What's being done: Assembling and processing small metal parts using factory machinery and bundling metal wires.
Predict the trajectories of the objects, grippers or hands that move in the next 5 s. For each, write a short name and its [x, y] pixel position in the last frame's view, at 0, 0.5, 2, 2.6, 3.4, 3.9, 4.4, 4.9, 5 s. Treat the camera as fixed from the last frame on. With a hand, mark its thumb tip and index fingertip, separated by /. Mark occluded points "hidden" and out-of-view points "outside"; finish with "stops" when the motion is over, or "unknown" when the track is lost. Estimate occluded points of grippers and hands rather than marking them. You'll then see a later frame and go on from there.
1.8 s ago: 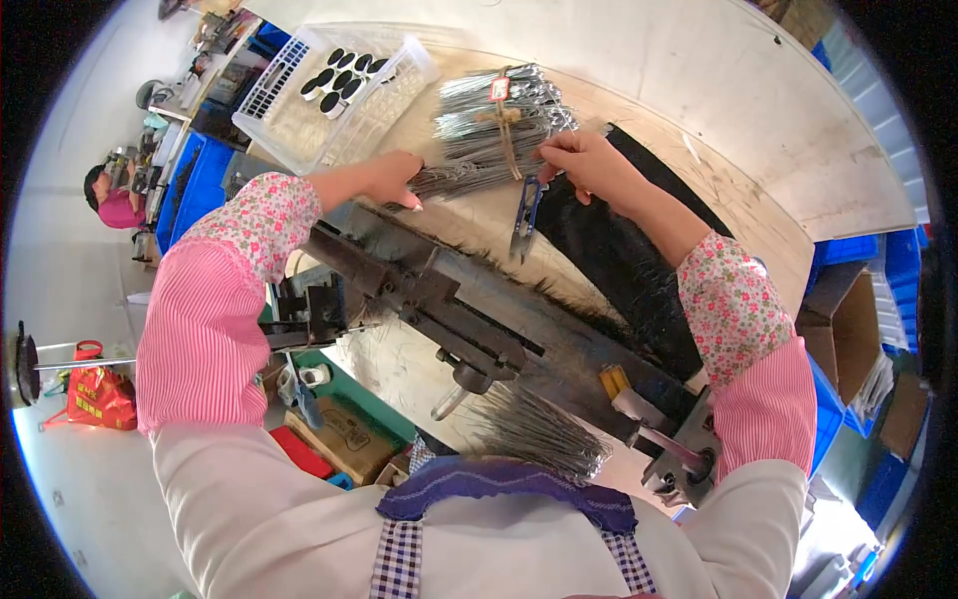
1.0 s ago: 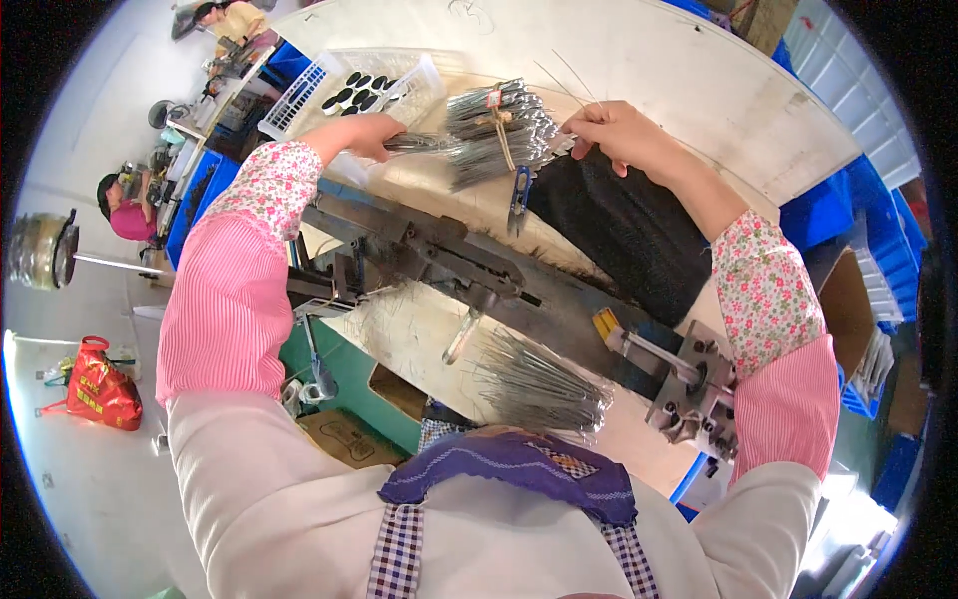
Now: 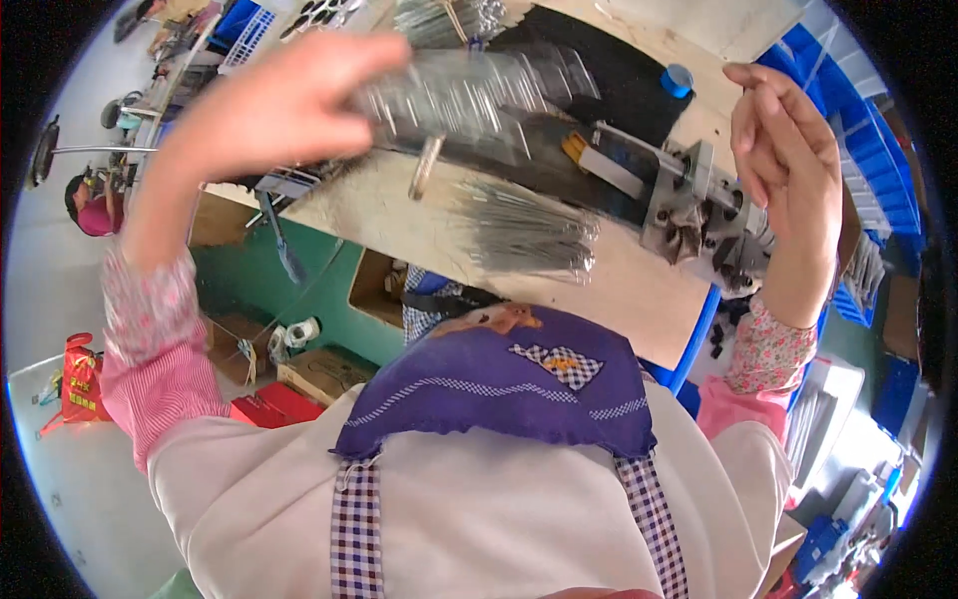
large tied wire bundle with tag: [449, 18] [449, 18] [449, 18] [449, 18] [440, 26] [429, 30] [425, 32] [414, 38] [419, 39]
handful of metal wires: [457, 93] [539, 217] [529, 221] hidden hidden hidden hidden hidden hidden
left hand: [345, 142]/[383, 80] [488, 225]/[495, 199] [519, 287]/[525, 229] [480, 275]/[496, 238] [411, 43]/outside [407, 42]/[405, 8] [396, 44]/[394, 15] [375, 58]/[376, 25] [378, 59]/[377, 30]
right hand: [745, 80]/[700, 58] [606, 250]/[598, 231] [568, 297]/[563, 253] [643, 209]/[640, 185] [456, 7]/[476, 8] [448, 18]/outside [456, 29]/[445, 4] [444, 35]/outside [440, 39]/outside

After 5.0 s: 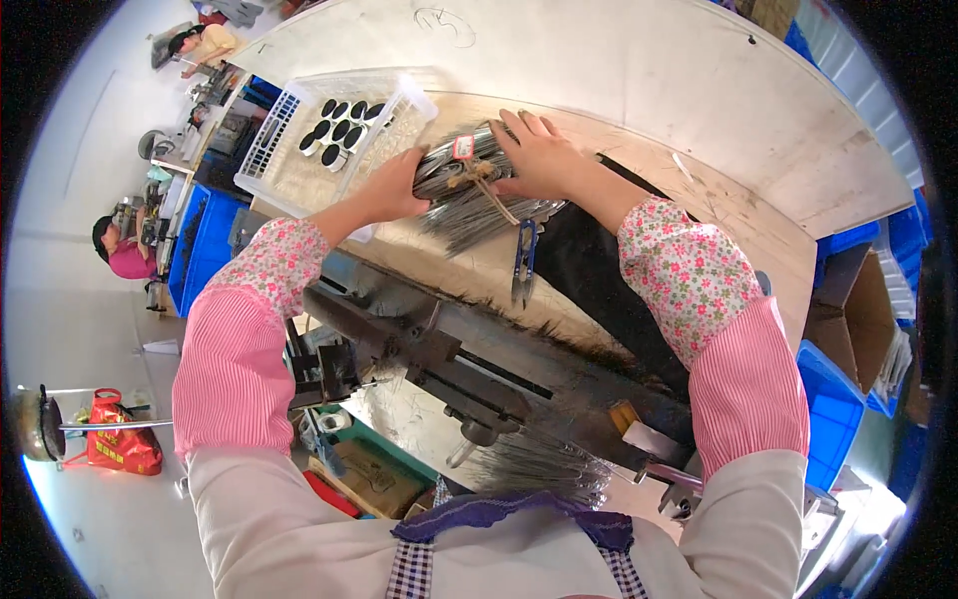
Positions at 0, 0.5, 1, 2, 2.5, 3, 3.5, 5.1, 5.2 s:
handful of metal wires: hidden hidden hidden hidden hidden [440, 163] [387, 168] [573, 455] [576, 454]
left hand: [424, 200]/[423, 157] [427, 204]/[423, 159] [451, 219]/[430, 144] [456, 209]/[434, 157] [450, 206]/[430, 157] [442, 199]/[426, 155] [398, 184]/[371, 145] [545, 475]/[567, 437] [549, 478]/[571, 436]
right hand: [499, 185]/[489, 121] [513, 176]/[513, 169] [502, 190]/[487, 181] [483, 181]/[492, 192] [471, 192]/[480, 204] [489, 152]/[485, 111] [480, 166]/[486, 123] [625, 542]/[635, 523] [618, 538]/[629, 519]

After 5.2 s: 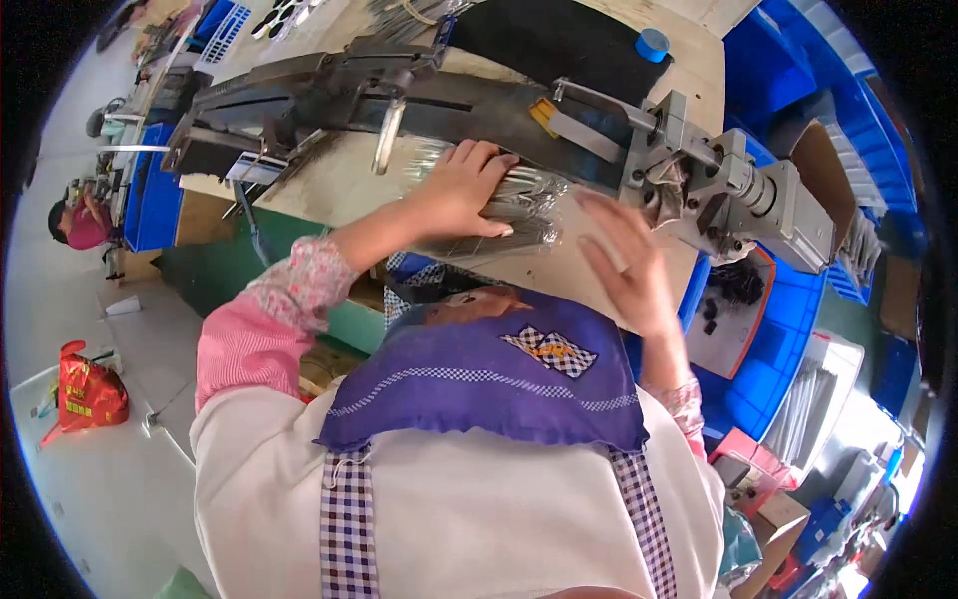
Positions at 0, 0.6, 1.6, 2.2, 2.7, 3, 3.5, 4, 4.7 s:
handful of metal wires: [516, 189] [488, 183] hidden hidden hidden hidden hidden hidden hidden
silver clamp lever: [388, 138] [388, 138] [388, 138] [388, 138] [388, 138] [388, 138] [388, 138] [388, 138] [365, 133]
single looped brush wire: hidden hidden hidden hidden [534, 130] [553, 93] [461, 52] [474, 60] [446, 63]
left hand: [495, 226]/[506, 164] [467, 246]/[485, 174] [403, 238]/[407, 213] [349, 244]/[333, 178] [509, 143]/[502, 152] [520, 112]/[511, 120] [442, 64]/[449, 59] [448, 59]/[454, 56] [395, 119]/[393, 135]
right hand: [584, 248]/[584, 197] [518, 206]/[519, 170] [352, 44]/[354, 43] [526, 70]/[504, 52] [671, 145]/[682, 134] [603, 111]/[611, 98] [488, 63]/[490, 56] [505, 75]/[498, 70] [476, 69]/[465, 67]

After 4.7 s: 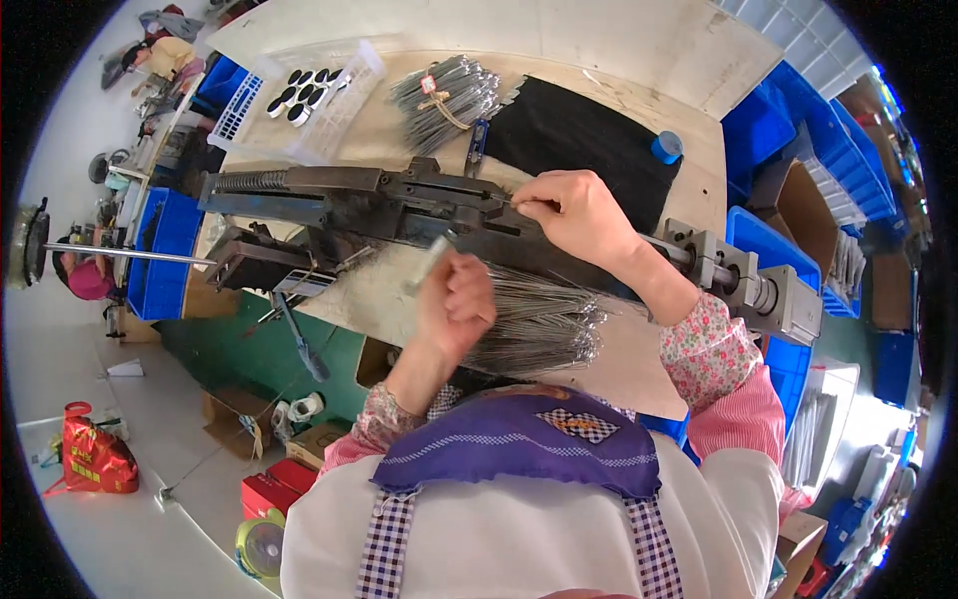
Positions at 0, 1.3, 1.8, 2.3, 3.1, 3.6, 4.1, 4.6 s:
large tied wire bundle with tag: [446, 99] [446, 99] [441, 103] [426, 98] stops
flat metal plate: [616, 256] [616, 256] [616, 256] [616, 256] [616, 256] [606, 240] [598, 227] [595, 230]
silver clamp lever: [428, 265] [514, 286] [518, 292] [517, 285] [493, 263] [488, 261] [490, 272] [490, 272]
blue-handled feeder lever: [311, 361] [311, 361] [311, 361] [311, 361] [311, 361] [311, 361] [311, 361] [276, 361]
single looped brush wire: [509, 199] hidden [546, 216] stops
left hand: [447, 243]/[452, 265] [542, 301]/[532, 274] [546, 309]/[536, 289] [547, 302]/[542, 297] [523, 277]/[511, 248] [507, 266]/[493, 245] [410, 326]/[373, 302] [287, 363]/[246, 361]
right hand: [532, 202]/[521, 198] [421, 162]/[390, 152] [465, 145]/[417, 92] [431, 138]/[415, 78] [620, 294]/[608, 277] [624, 262]/[620, 252] [593, 236]/[605, 211] [601, 240]/[607, 221]

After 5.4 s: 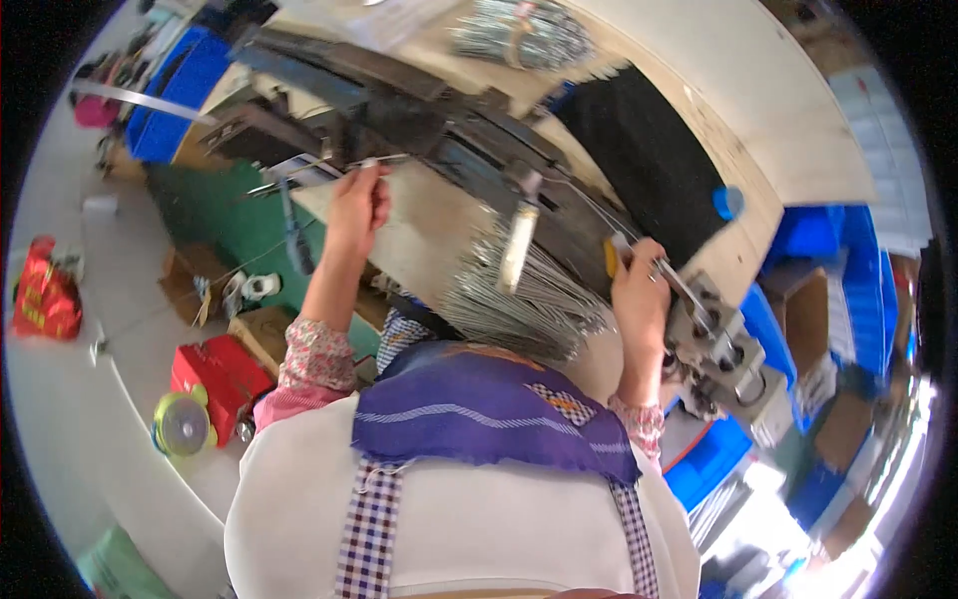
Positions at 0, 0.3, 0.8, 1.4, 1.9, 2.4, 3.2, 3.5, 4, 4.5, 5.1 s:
flat metal plate: [621, 247] [618, 248] [607, 291] [620, 192] [649, 193] [626, 201] [580, 218] [603, 195] [601, 191] [669, 207] [592, 198]
small yellow holder: [611, 258] [611, 258] [603, 235] [593, 204] [612, 222] [617, 211] [598, 194] [590, 207] [590, 203] stops
left hand: [373, 163]/[386, 174] [492, 192]/[500, 212] [608, 215]/[607, 242] [606, 216]/[612, 243] [595, 212]/[619, 238] [555, 181]/[646, 232] [529, 165]/[612, 205] [526, 170]/[609, 203] [532, 159]/[612, 203] [516, 160]/[596, 195] [521, 163]/[596, 198]
right hand: [623, 263]/[636, 254] [622, 258]/[636, 252] [618, 307]/[628, 296] [620, 212]/[614, 205] [632, 216]/[620, 207] [629, 258]/[619, 225] [624, 234]/[615, 218] [628, 212]/[624, 191] [628, 207]/[625, 192] [669, 234]/[681, 201] [632, 218]/[631, 197]

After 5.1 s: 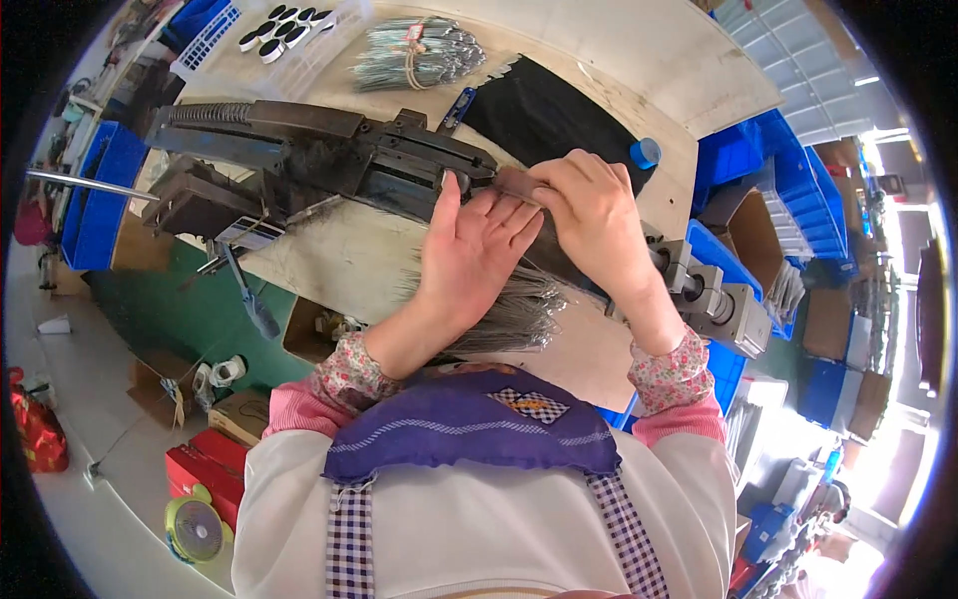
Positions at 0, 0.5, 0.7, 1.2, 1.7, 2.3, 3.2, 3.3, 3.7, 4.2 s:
flat metal plate: [516, 184] [528, 236] [532, 254] [539, 292] [558, 311] [647, 333] [552, 162] [559, 172] [584, 216] [509, 172]
small yellow holder: [516, 183] [515, 182] [514, 174] [531, 221] [533, 237] stops
blue-handled feeder lever: [260, 316] [260, 316] [260, 316] [260, 316] [188, 337] [257, 320] stops
single looped brush wire: [533, 199] [533, 199] [533, 199] [533, 199] [533, 199] [533, 199] [527, 142] [528, 141] [508, 170] hidden
single looped brush wire: hidden hidden hidden hidden [516, 299] [572, 324] [340, 277] [523, 281] [585, 227] [502, 180]
left hand: [443, 172]/[520, 183] [450, 168]/[498, 207] [459, 158]/[512, 192] [531, 241]/[543, 226] [200, 341]/[162, 335] [542, 369]/[541, 329] [395, 297]/[413, 317] [508, 295]/[500, 308] [564, 232]/[548, 233] [472, 231]/[479, 250]
right hand: [558, 190]/[552, 171] [555, 224]/[543, 167] [555, 222]/[548, 168] [553, 300]/[544, 286] [567, 316]/[557, 299] [611, 307]/[601, 285] [575, 179]/[577, 177] [555, 163]/[567, 163] [593, 223]/[593, 208] [510, 185]/[513, 169]

